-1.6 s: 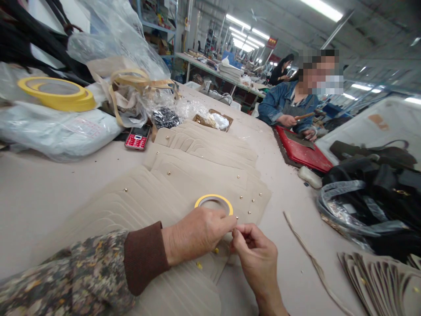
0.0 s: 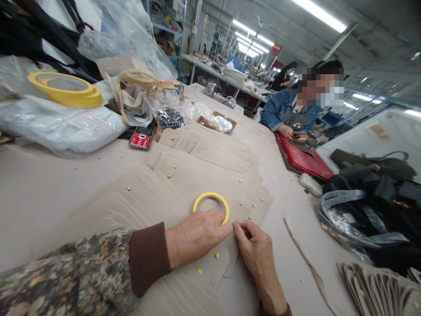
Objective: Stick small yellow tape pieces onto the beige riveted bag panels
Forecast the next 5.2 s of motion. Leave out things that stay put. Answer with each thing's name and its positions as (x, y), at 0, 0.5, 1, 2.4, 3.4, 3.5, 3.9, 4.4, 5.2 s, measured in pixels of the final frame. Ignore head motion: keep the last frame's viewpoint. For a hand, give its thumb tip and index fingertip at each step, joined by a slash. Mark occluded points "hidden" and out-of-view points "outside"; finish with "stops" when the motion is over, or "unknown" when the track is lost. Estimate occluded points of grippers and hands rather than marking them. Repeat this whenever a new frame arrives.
left hand: (219, 230)/(220, 235) (231, 236)/(239, 225) (221, 232)/(222, 236) (216, 225)/(217, 229) (223, 231)/(228, 230) (220, 229)/(224, 232) (224, 234)/(223, 239) (220, 238)/(217, 239) (218, 231)/(217, 237)
right hand: (236, 225)/(233, 231) (237, 236)/(233, 229) (234, 233)/(231, 237) (240, 223)/(239, 224) (234, 232)/(228, 232) (235, 232)/(229, 233) (234, 229)/(235, 239) (228, 244)/(229, 254) (229, 242)/(225, 243)

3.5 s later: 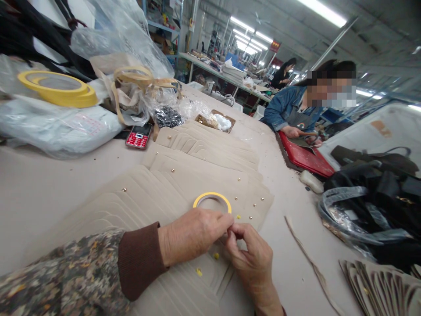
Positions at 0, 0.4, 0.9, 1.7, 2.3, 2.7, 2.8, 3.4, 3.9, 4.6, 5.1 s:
yellow tape roll: (212, 207) (215, 213) (209, 213) (208, 211) (207, 186) (203, 192) (201, 194) (205, 203) (203, 204) (198, 204) (198, 203)
left hand: (219, 230)/(224, 233) (223, 235)/(222, 240) (220, 238)/(217, 239) (217, 232)/(216, 237) (213, 204)/(215, 208) (205, 212)/(209, 218) (203, 215)/(207, 220) (215, 228)/(228, 213) (212, 226)/(214, 229) (207, 224)/(210, 228) (207, 223)/(210, 228)
right hand: (234, 232)/(229, 233) (234, 229)/(234, 239) (228, 244)/(229, 254) (229, 242)/(225, 243) (245, 230)/(240, 219) (243, 232)/(231, 221) (244, 230)/(232, 217) (230, 233)/(225, 224) (227, 230)/(221, 230) (228, 210)/(226, 214) (228, 211)/(229, 211)

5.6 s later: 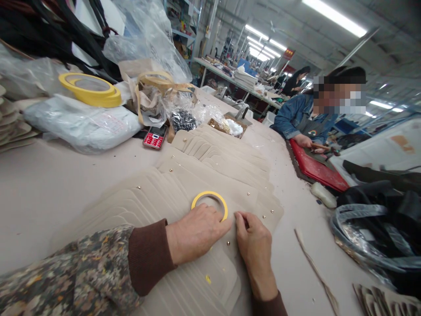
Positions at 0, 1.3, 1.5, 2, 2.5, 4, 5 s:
yellow tape roll: (210, 207) (214, 203) (217, 204) (212, 210) (211, 209) (221, 206) (225, 213)
left hand: (217, 228)/(220, 232) (225, 226)/(225, 228) (229, 229)/(229, 232) (223, 234)/(221, 237) (222, 234)/(221, 237) (229, 228)/(233, 227) (234, 233)/(233, 241)
right hand: (239, 215)/(236, 217) (234, 224)/(233, 233) (236, 223)/(236, 232) (231, 242)/(231, 252) (231, 241)/(231, 243) (254, 232)/(251, 224) (246, 228)/(243, 234)

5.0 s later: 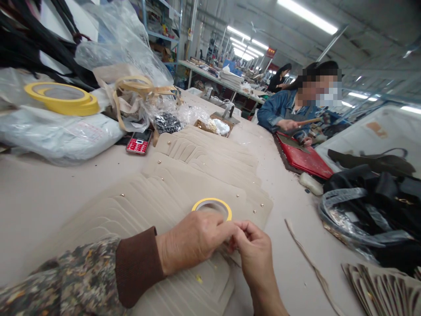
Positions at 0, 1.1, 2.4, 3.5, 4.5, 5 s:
yellow tape roll: (212, 212) (203, 204) (205, 202) (208, 207) (202, 204) (204, 194)
left hand: (221, 230)/(221, 238) (209, 225)/(212, 228) (217, 225)/(214, 229) (215, 230)/(217, 235) (208, 225)/(211, 228) (213, 214)/(212, 218)
right hand: (233, 224)/(232, 231) (238, 223)/(239, 226) (237, 244)/(237, 245) (228, 226)/(226, 232) (236, 226)/(236, 230) (235, 222)/(231, 225)

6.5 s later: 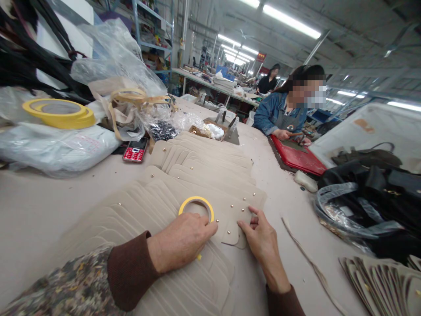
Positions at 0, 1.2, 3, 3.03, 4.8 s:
yellow tape roll: (196, 213) (196, 211) (175, 211) (174, 210) outside
stack of beige riveted panels: (132, 230) (132, 230) outside outside (58, 311)
left hand: (201, 235)/(205, 238) (204, 234)/(206, 239) (194, 231)/(197, 229) (194, 227)/(196, 225) outside
right hand: (242, 220)/(248, 208) (229, 229)/(233, 217) (164, 313)/(170, 264) (164, 313)/(170, 264) unknown

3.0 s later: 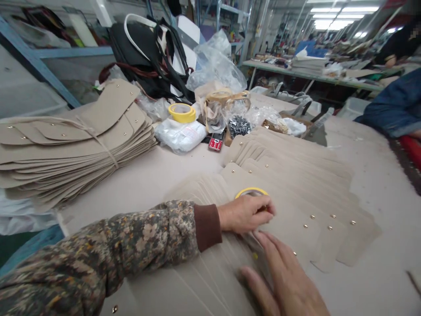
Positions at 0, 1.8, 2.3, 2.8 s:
yellow tape roll: (252, 197) (135, 244) (57, 218) (109, 204)
stack of beige riveted panels: (199, 268) (179, 229) (177, 210) (175, 193)
left hand: (271, 219)/(274, 218) (139, 247)/(149, 245) (82, 241)/(60, 212) (130, 218)/(112, 197)

